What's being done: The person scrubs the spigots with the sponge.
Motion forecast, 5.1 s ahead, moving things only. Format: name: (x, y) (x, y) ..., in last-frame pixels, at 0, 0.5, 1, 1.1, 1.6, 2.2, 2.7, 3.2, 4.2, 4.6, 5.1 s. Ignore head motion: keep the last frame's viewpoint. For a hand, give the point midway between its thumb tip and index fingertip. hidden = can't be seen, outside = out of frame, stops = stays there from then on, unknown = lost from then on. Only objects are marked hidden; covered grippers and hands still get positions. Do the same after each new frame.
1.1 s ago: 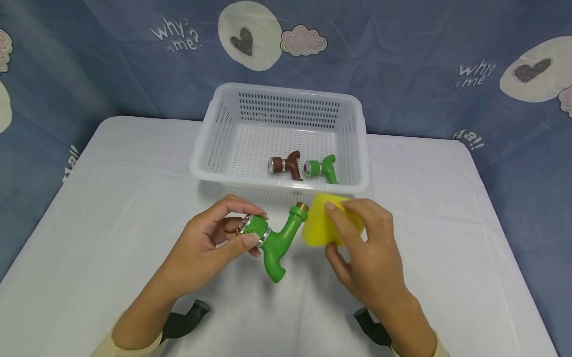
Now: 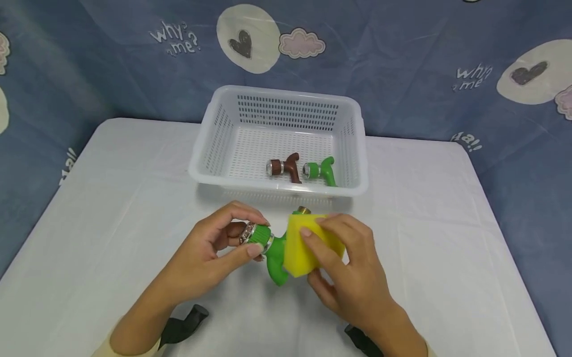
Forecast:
yellow sponge: (312, 243) (321, 236) (335, 224) (333, 229) (323, 241) (311, 248) (309, 247) (333, 228) (339, 223) (319, 234) (314, 238)
left hand: (256, 236) (253, 231) (255, 233) (256, 233) (258, 238) (263, 244) (263, 240) (263, 247) stops
right hand: (303, 244) (316, 237) (321, 230) (319, 234) (311, 242) (300, 247) (296, 248) (316, 233) (328, 224) (306, 236) (303, 240)

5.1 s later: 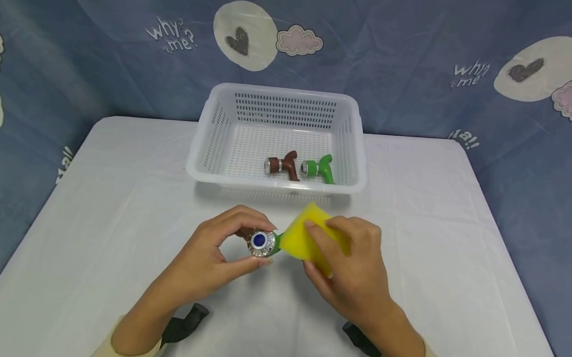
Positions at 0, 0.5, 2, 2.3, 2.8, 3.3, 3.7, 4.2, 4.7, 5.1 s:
yellow sponge: (312, 236) (328, 227) (314, 239) (320, 231) (310, 241) (311, 238) (314, 236) (308, 245) (338, 222) (306, 246)
left hand: (264, 246) (256, 234) (252, 226) (249, 226) (250, 225) (246, 224) (248, 229) (248, 228) (250, 230) (254, 232)
right hand: (301, 238) (317, 230) (308, 240) (311, 232) (303, 241) (309, 240) (311, 236) (305, 245) (324, 227) (291, 249)

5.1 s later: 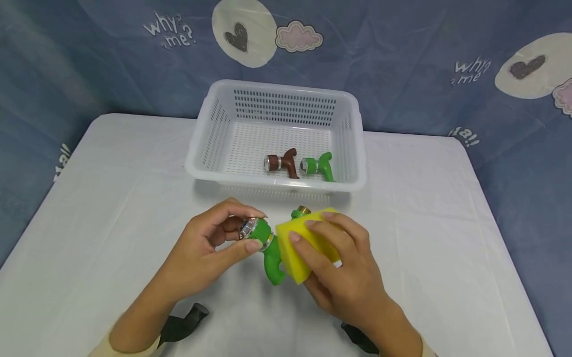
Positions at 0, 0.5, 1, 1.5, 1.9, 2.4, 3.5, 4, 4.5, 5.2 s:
green spigot with chrome cap: (273, 247) (274, 243) (279, 244) (275, 241) (277, 244) (277, 243) (279, 236) stops
yellow sponge: (306, 245) (312, 243) (331, 223) (307, 241) (332, 221) (312, 241) (326, 233) (323, 225) (316, 232) (314, 235)
right hand: (290, 248) (302, 247) (318, 230) (297, 248) (320, 228) (299, 247) (312, 238) (313, 231) (308, 239) (306, 238)

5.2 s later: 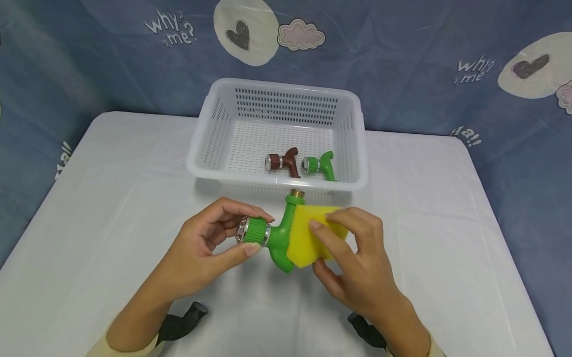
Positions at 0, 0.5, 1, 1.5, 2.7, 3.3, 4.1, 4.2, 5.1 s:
green spigot with chrome cap: (277, 237) (277, 235) (276, 236) (276, 239) (276, 243) (280, 245) (281, 241) (281, 239) (254, 223)
yellow sponge: (316, 234) (321, 229) (317, 230) (311, 236) (329, 217) (325, 232) (338, 221) (337, 220) (313, 238)
left hand: (251, 232) (249, 230) (247, 229) (251, 231) (248, 232) (257, 239) (256, 241) (255, 237) (225, 211)
right hand: (308, 238) (316, 234) (310, 232) (305, 238) (321, 224) (309, 237) (323, 226) (327, 225) (314, 237)

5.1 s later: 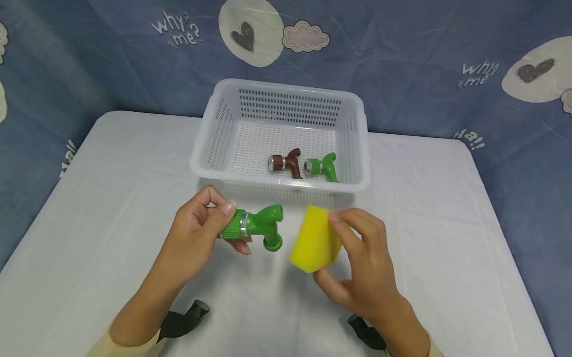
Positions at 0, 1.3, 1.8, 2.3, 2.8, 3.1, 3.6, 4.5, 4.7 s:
yellow sponge: (316, 239) (305, 249) (304, 249) (299, 265) (294, 273) (311, 247) (307, 260) (295, 278) (297, 264)
left hand: (228, 211) (237, 212) (242, 217) (238, 221) (241, 223) stops
right hand: (317, 238) (293, 251) (293, 253) (290, 265) (287, 276) (299, 253) (300, 263) (288, 273) (285, 271)

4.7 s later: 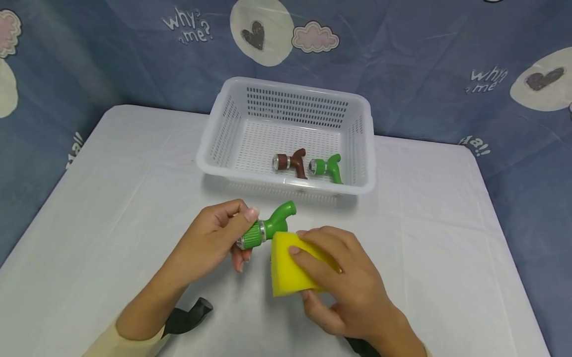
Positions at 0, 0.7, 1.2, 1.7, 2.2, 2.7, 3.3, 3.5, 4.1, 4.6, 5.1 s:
green spigot with chrome cap: (273, 225) (271, 225) (269, 226) (270, 226) (269, 224) (271, 226) (268, 213) (261, 206) (259, 133) (261, 138) (261, 154)
yellow sponge: (301, 263) (291, 273) (303, 249) (317, 245) (304, 255) (290, 267) (318, 252) (324, 240) (358, 226) (367, 226) (369, 227)
left hand: (249, 224) (248, 222) (245, 220) (246, 220) (245, 219) (247, 221) (245, 213) (239, 204) (240, 132) (246, 139) (245, 150)
right hand: (290, 269) (277, 277) (295, 255) (305, 247) (289, 255) (277, 275) (306, 254) (315, 244) (353, 229) (363, 227) (365, 227)

